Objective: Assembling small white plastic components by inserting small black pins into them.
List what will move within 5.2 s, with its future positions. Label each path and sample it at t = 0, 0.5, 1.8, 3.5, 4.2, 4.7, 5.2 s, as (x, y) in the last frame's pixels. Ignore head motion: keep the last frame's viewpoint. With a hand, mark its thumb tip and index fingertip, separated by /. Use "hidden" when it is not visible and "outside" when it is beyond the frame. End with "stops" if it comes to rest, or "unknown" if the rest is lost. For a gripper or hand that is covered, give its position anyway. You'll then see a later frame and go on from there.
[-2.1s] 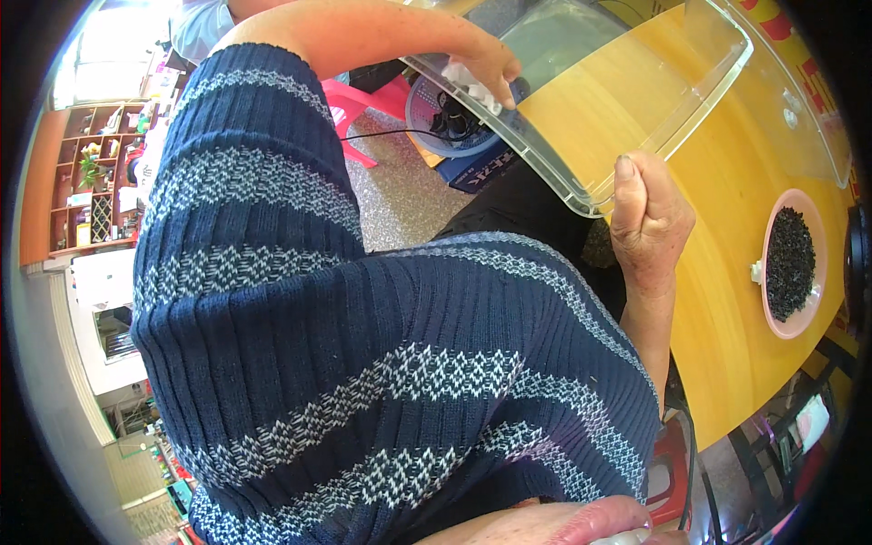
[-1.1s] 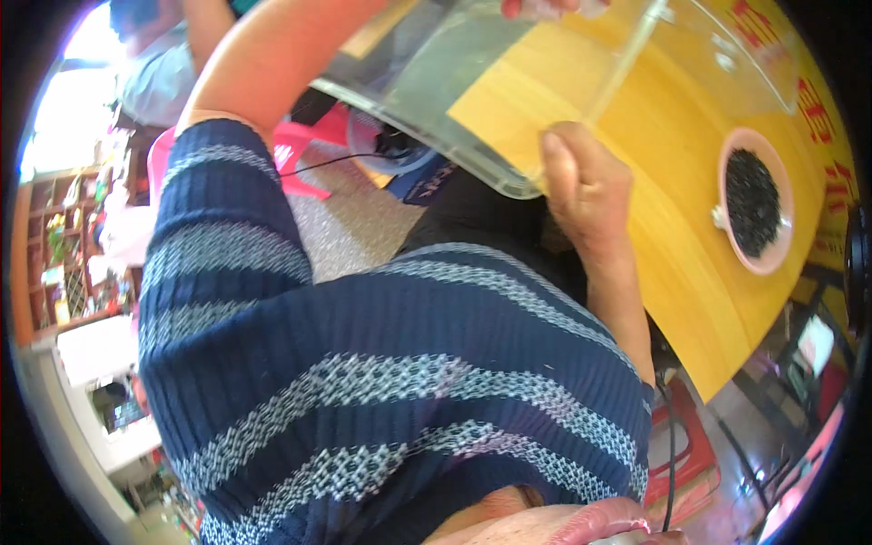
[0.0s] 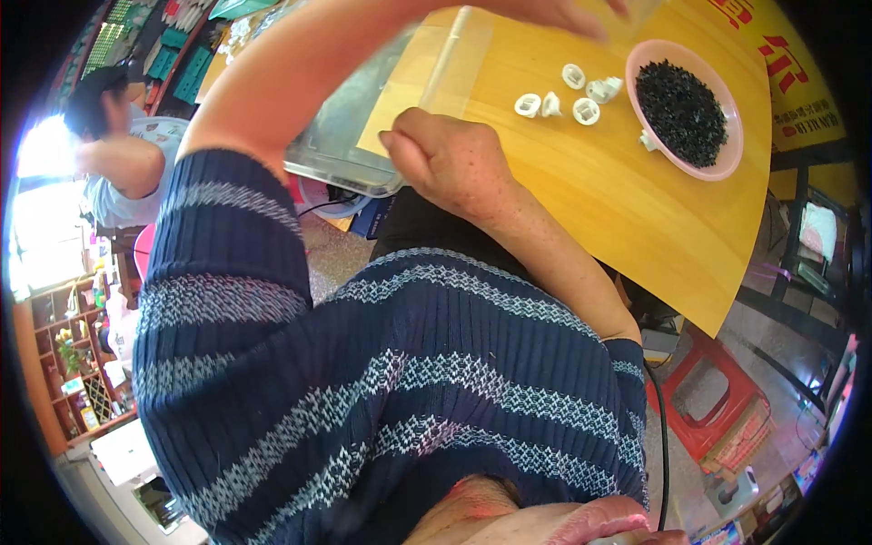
clear plastic bin: (375, 95) (275, 107) outside hidden hidden outside hidden
round white plastic part: hidden hidden hidden hidden (604, 101) (573, 101) (588, 78)
left hand: (580, 32)/(601, 5) (298, 155)/(335, 153) outside (631, 155)/(623, 118) (598, 115)/(600, 103) (566, 105)/(584, 90) (587, 75)/(592, 73)
right hand: (384, 144)/(403, 146) (427, 141)/(437, 148) (456, 190)/(452, 178) (679, 167)/(692, 149) (663, 134)/(670, 123) (661, 126)/(658, 120) (665, 81)/(659, 76)

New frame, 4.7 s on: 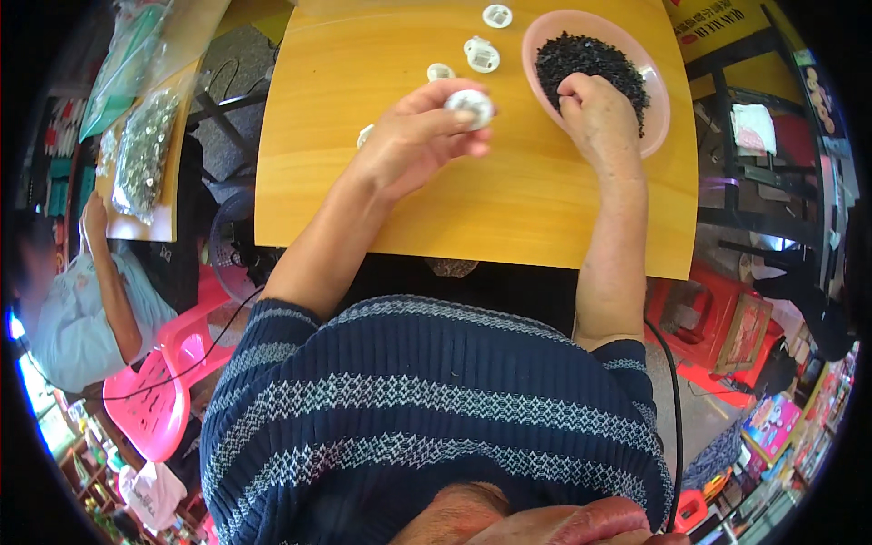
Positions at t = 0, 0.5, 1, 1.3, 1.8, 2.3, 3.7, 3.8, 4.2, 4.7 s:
round white plastic part: (469, 109) (479, 75) (484, 96) (478, 98) (479, 96) hidden (473, 104) stops
small black pin: hidden (559, 49) (501, 72) (497, 75) (499, 73) (502, 82) stops
left hand: (463, 118)/(478, 91) (477, 73)/(482, 67) (488, 73)/(503, 88) (484, 71)/(497, 80) (487, 72)/(496, 78) (488, 87)/(488, 79) (485, 77)/(497, 96) (488, 79)/(499, 93) (484, 76)/(492, 91) (488, 87)/(491, 94)
right hand: (574, 97)/(568, 90) (573, 50)/(563, 46) (512, 76)/(505, 67) (508, 80)/(502, 67) (512, 77)/(503, 62) (513, 82)/(509, 71) (511, 79)/(504, 74) stops

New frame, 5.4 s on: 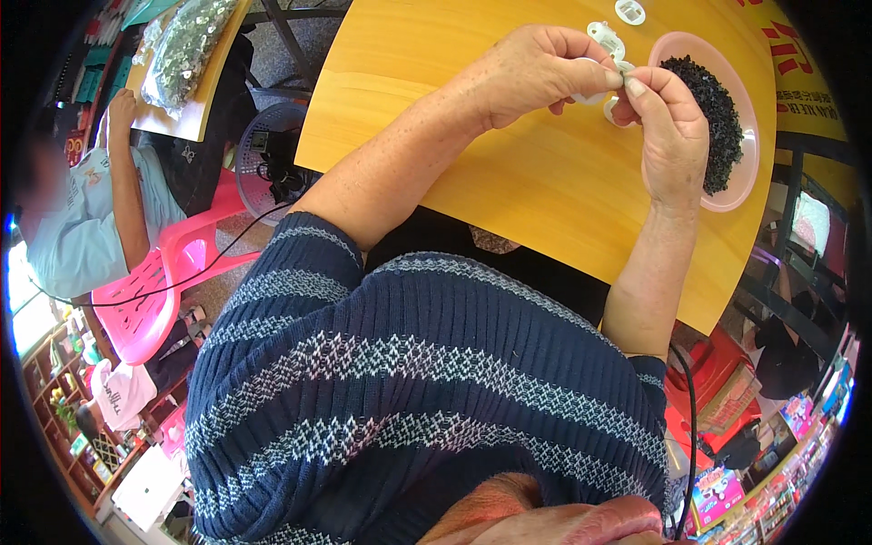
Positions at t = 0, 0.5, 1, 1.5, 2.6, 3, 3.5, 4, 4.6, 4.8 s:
round white plastic part: (589, 87) (581, 83) (587, 92) (582, 67) (583, 65) (604, 68) (612, 58) (621, 67) (624, 83) (622, 87)
small black pin: (623, 78) (618, 74) (620, 81) (617, 71) (619, 72) (622, 73) (619, 71) (616, 77) (614, 90) (613, 95)
left hand: (617, 78)/(612, 83) (608, 63)/(605, 83) (611, 75)/(608, 93) (599, 74)/(596, 66) (607, 69)/(604, 67) (597, 63)/(621, 54) (605, 62)/(622, 44) (606, 82)/(626, 52) (600, 97)/(625, 69) (602, 103)/(630, 77)
right hand: (633, 85)/(623, 75) (622, 88)/(623, 76) (630, 89)/(628, 76) (622, 85)/(622, 71) (628, 83)/(631, 79) (636, 84)/(638, 79) (634, 83)/(638, 80) (625, 89)/(632, 86) (625, 102)/(632, 94) (621, 107)/(626, 100)

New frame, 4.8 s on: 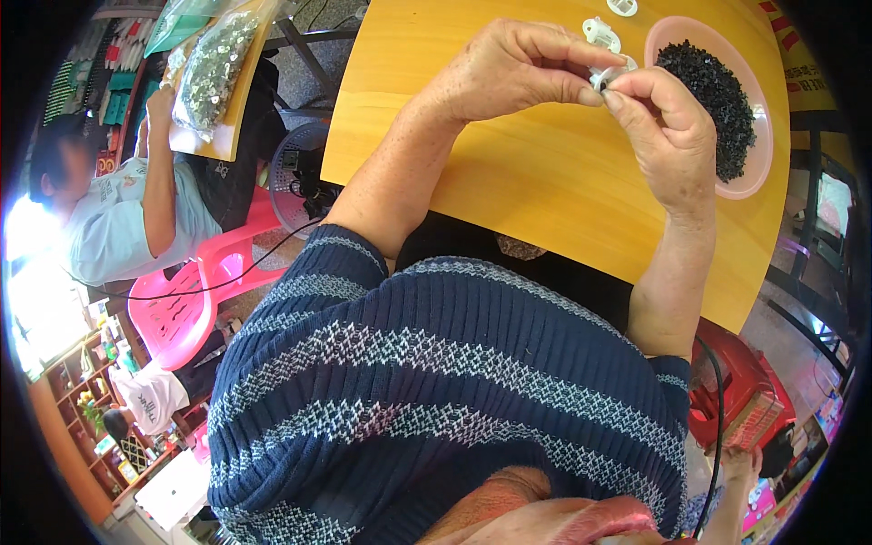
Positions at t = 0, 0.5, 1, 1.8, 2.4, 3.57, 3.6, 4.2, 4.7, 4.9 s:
small black pin: (602, 87) (599, 98) (597, 80) (598, 62) (599, 74) (592, 64) (594, 65) (597, 67) (597, 68) hidden
left hand: (593, 96)/(616, 66) (589, 107)/(613, 78) (595, 88)/(612, 60) (584, 52)/(609, 46) (584, 58)/(606, 66) (576, 46)/(604, 50) (577, 48)/(604, 52) (582, 51)/(607, 56) (587, 55)/(605, 53) (581, 58)/(594, 53)
right hand: (612, 98)/(615, 90) (610, 104)/(612, 68) (610, 88)/(612, 61) (614, 78)/(612, 51) (610, 80)/(610, 66) (604, 82)/(610, 51) (604, 81)/(610, 52) (603, 75)/(608, 64) (609, 74)/(606, 61) (617, 71)/(621, 51)

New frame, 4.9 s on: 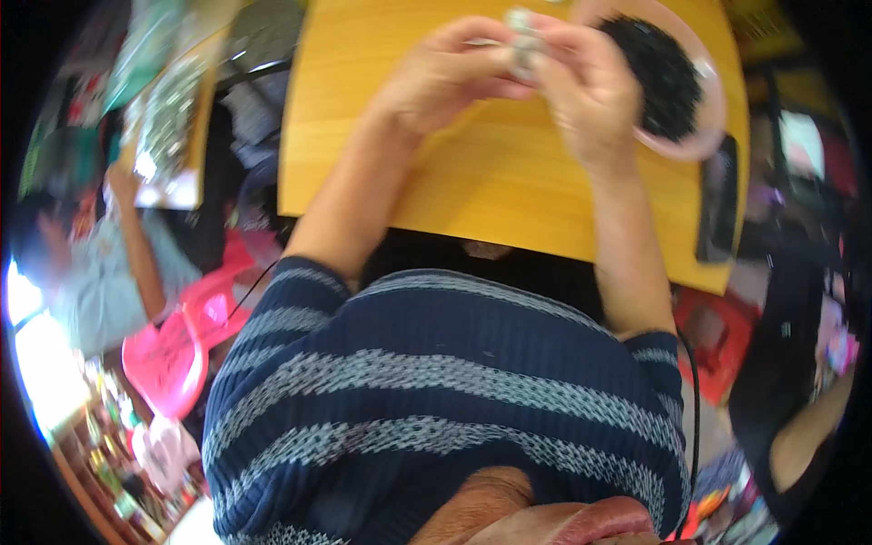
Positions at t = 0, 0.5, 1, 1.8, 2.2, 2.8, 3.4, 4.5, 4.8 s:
round white plastic part: (525, 57) (517, 51) (515, 47) (514, 43) (510, 64) (517, 71) (511, 77) (527, 90) (523, 103)
left hand: (504, 49)/(518, 42) (503, 47)/(517, 36) (511, 39)/(526, 29) (500, 35)/(518, 23) (505, 57)/(519, 45) (515, 63)/(528, 55) (508, 72)/(523, 63) (519, 82)/(539, 77) (517, 97)/(537, 93)
right hand: (542, 55)/(544, 34) (528, 53)/(526, 44) (550, 46)/(548, 18) (714, 320)/(731, 304) (702, 248)/(746, 221) unknown

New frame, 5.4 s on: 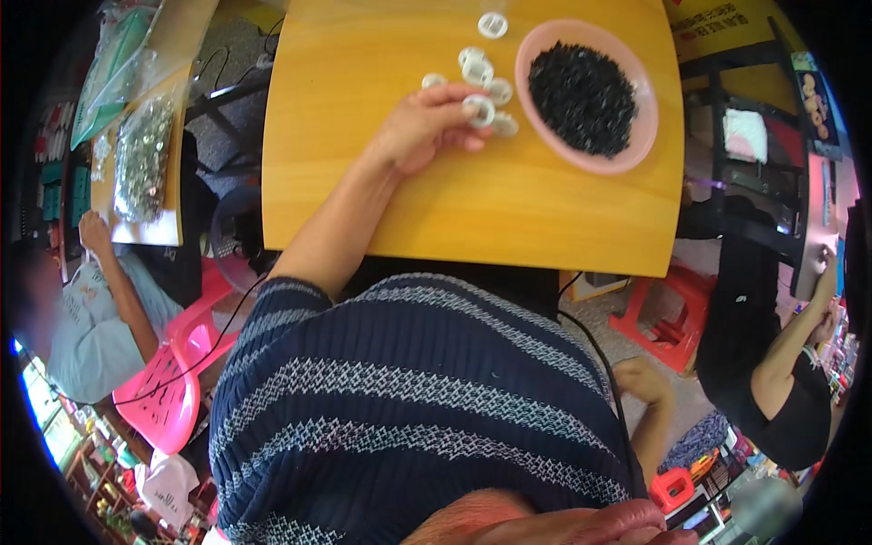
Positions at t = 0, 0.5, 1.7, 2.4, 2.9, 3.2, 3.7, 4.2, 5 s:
round white plastic part: (478, 110) (497, 109) (496, 106) (500, 106) (506, 107) (488, 110) (481, 107) (492, 107) (489, 116)
right hand: (619, 368)/(618, 379) (522, 185)/(523, 172) (502, 106)/(499, 99) (496, 112)/(506, 88) (500, 110)/(504, 92) (484, 113)/(490, 101) (486, 117)/(497, 109) (497, 114)/(502, 96) (496, 121)/(497, 113)

